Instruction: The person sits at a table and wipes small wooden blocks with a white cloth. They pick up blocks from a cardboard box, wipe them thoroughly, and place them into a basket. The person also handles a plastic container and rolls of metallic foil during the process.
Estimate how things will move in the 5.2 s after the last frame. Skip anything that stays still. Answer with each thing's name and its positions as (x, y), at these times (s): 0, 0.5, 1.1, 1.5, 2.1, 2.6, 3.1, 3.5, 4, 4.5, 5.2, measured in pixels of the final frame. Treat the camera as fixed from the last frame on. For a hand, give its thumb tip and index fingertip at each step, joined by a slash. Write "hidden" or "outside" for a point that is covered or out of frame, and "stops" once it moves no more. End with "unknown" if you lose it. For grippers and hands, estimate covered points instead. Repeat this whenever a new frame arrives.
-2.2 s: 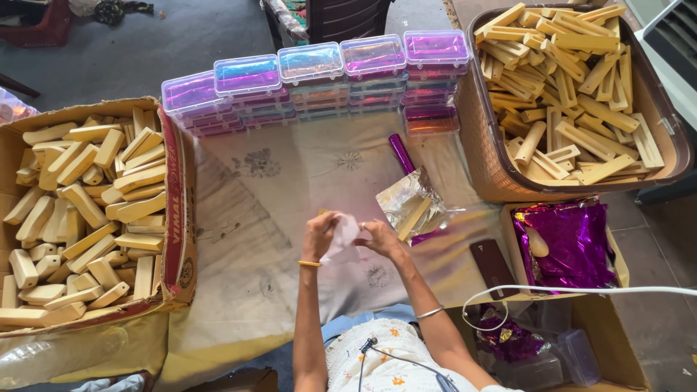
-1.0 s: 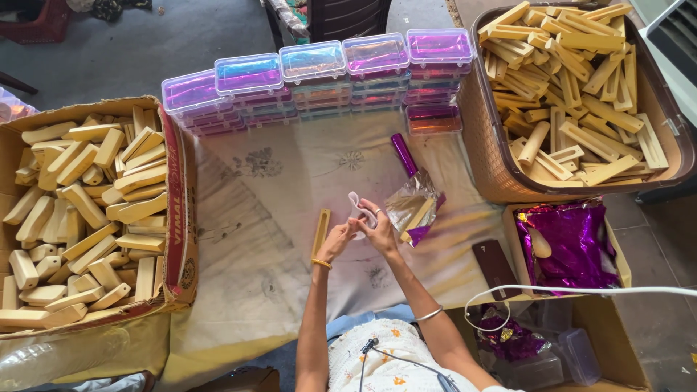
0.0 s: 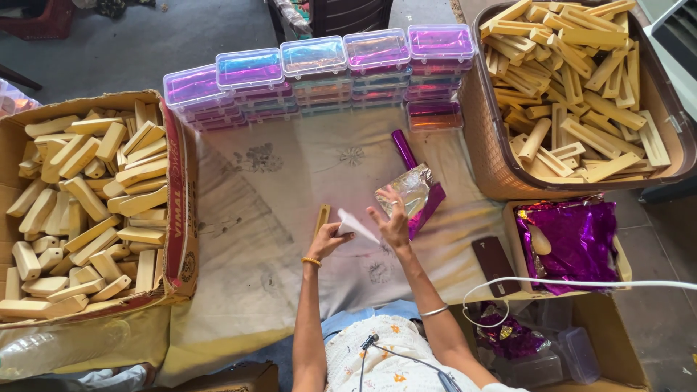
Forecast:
white cloth: (355, 225) (358, 237) (341, 213) (354, 215) (349, 216) (360, 224) (343, 212) (357, 224) (357, 225) (357, 224) (352, 222)
grooved wooden block: (322, 221) (323, 214) (330, 217) (340, 213) (333, 212) (336, 210) (336, 209) (336, 210) (338, 214) (338, 213) (354, 204)
left hand: (354, 236)/(354, 232) (341, 231)/(333, 221) (343, 227)/(335, 213) (346, 224)/(338, 210) (324, 210)/(322, 206) (330, 210)/(329, 209) (330, 212)/(330, 211) (330, 210)/(330, 212) (329, 212)/(329, 212) (339, 217)/(324, 205) (358, 218)/(336, 210)
right hand: (368, 208)/(381, 190) (358, 237)/(359, 229) (348, 221)/(347, 213) (362, 225)/(355, 217) (341, 237)/(345, 219) (354, 232)/(360, 218) (338, 227)/(338, 217) (356, 224)/(351, 218) (357, 226)/(354, 222) (359, 227)/(355, 222) (348, 240)/(353, 228)

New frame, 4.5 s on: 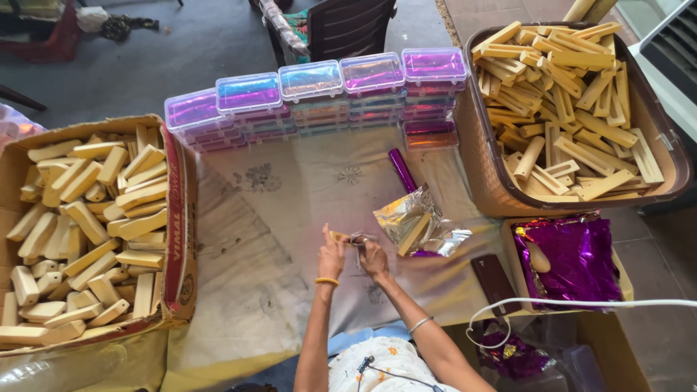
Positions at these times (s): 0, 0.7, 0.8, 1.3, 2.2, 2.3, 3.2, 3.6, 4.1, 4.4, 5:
white cloth: (358, 242) (353, 239) (355, 239) (360, 238) (354, 244) (358, 245) (345, 211) (338, 209) (342, 214) (339, 222) (347, 211)
grooved wooden block: (341, 237) (347, 240) (352, 238) (356, 243) (340, 241) (342, 241) (329, 211) (328, 218) (331, 221) (319, 222) (317, 225)
left hand: (340, 236)/(325, 223) (359, 237)/(337, 229) (365, 236)/(343, 229) (374, 239)/(350, 232) (352, 242)/(333, 233) (343, 242)/(334, 233) (318, 202)/(317, 201) (334, 210)/(329, 209) (333, 215)/(331, 213) (302, 211)/(302, 209) (300, 217)/(301, 223)
right hand: (360, 245)/(355, 240) (349, 258)/(354, 246) (351, 256)/(357, 248) (365, 244)/(362, 240) (363, 249)/(355, 240) (367, 249)/(359, 241) (346, 223)/(349, 219) (343, 221)/(344, 216) (342, 227)/(343, 225) (340, 233)/(338, 222) (352, 216)/(353, 215)

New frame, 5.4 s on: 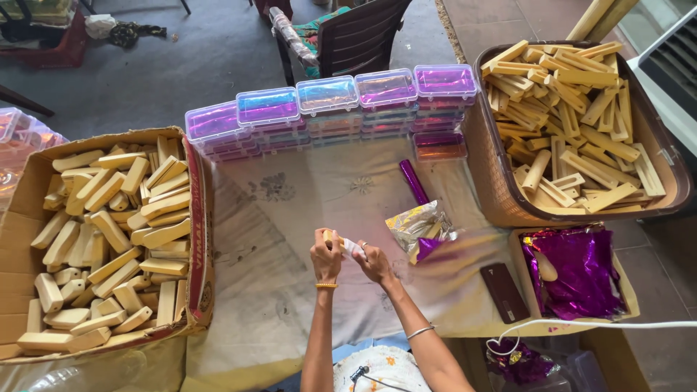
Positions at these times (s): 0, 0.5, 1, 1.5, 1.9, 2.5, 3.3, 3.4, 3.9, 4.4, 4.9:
white cloth: (353, 248) (353, 232) (355, 244) (348, 233) (344, 227) (358, 237) (344, 249) (340, 257) (330, 268) (356, 262) (335, 266)
grooved wooden block: (337, 241) (326, 243) (341, 250) (322, 237) (346, 238) (343, 258) (340, 258) (346, 255) stops
left hand: (332, 231)/(330, 231) (309, 235)/(311, 237) (343, 244)/(336, 236) (337, 243)/(334, 238) (352, 258)/(347, 255) (327, 264)/(334, 249) (329, 256)/(315, 248) (323, 250)/(312, 250) (327, 250)/(313, 252) stops
right hand: (351, 251)/(357, 247) (360, 232)/(361, 232) (363, 238)/(350, 252) (354, 234)/(352, 232) (341, 237)/(348, 213) (366, 233)/(365, 238) (348, 254)/(346, 249) (341, 263)/(334, 253) (337, 276)/(330, 262) (364, 265)/(358, 249) (339, 274)/(333, 259)

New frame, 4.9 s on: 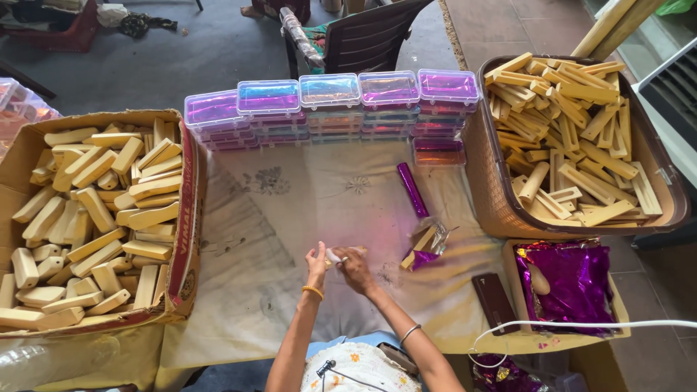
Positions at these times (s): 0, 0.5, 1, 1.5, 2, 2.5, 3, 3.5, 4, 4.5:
white cloth: (333, 256) (335, 249) (357, 248) (362, 247) (366, 245) (357, 230) (362, 235) (374, 236) (365, 242) (381, 244)
grooved wooden block: (344, 254) (349, 251) (347, 251) (340, 241) (328, 231) (352, 249) (357, 256) (356, 258) (366, 246) (368, 254)
left hand: (322, 240)/(314, 247) (333, 244)/(323, 241) (335, 245)/(321, 235) (339, 234)/(312, 217) (335, 238)/(334, 243) (366, 259)/(353, 258) (359, 273)/(348, 260) (359, 266)/(352, 265) (356, 252)/(357, 266) (360, 262)/(357, 277)
right hand: (337, 264)/(331, 249) (335, 263)/(330, 246) (356, 254)/(357, 240) (368, 238)/(361, 240) (378, 235)/(368, 231) (364, 222)/(357, 215) (364, 228)/(358, 240) (375, 227)/(368, 239) (371, 226)/(362, 228) (386, 220)/(383, 223)

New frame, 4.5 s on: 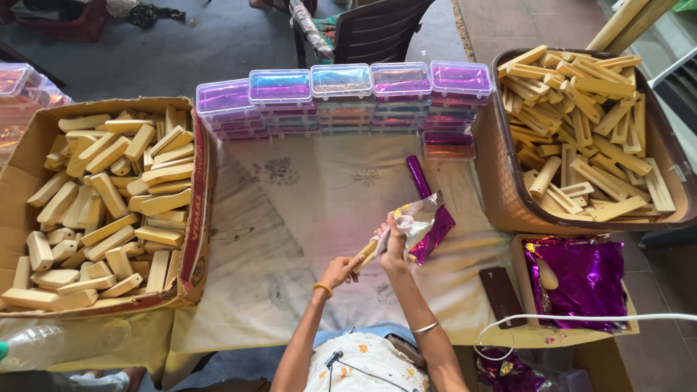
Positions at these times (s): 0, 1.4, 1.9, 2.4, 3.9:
white cloth: (383, 238) (372, 240) (371, 248) (382, 240) (330, 242)
grooved wooden block: (370, 248) (374, 237) (381, 238) (371, 251) (347, 242)
left hand: (362, 256)/(360, 271) (351, 244)/(361, 249) (357, 245)/(367, 259) (352, 254)/(356, 275) (312, 239)/(333, 246)
right hand: (389, 215)/(386, 217) (380, 219)/(379, 227) (374, 225)/(375, 227) (368, 231)/(373, 232) (340, 252)/(330, 237)

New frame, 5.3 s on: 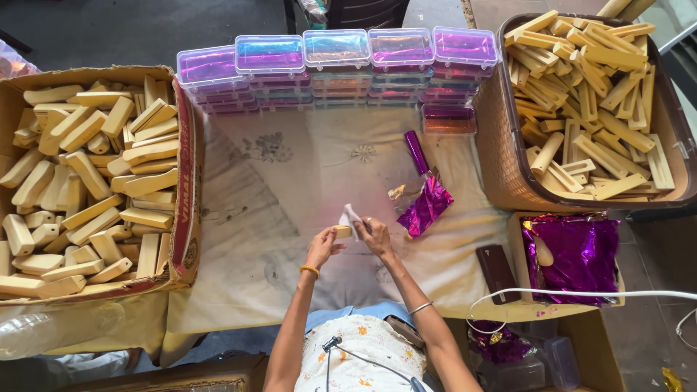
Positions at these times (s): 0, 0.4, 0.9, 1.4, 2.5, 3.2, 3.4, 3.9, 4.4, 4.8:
white cloth: (350, 220) (364, 220) (355, 229) (355, 229) (368, 218) (347, 222) (361, 222) (358, 223) (360, 219) (346, 216)
grooved wooden block: (343, 231) (350, 230) (332, 219) (331, 221) (346, 224) (335, 228) stops
left hand: (332, 227)/(338, 227) (339, 230)/(343, 230) (321, 227)/(308, 209) (327, 218)/(311, 203) (347, 235)/(334, 220) (344, 233)/(338, 219) (342, 231)/(333, 214) (351, 224)/(329, 200) (351, 224)/(333, 205) (353, 227)/(333, 208)

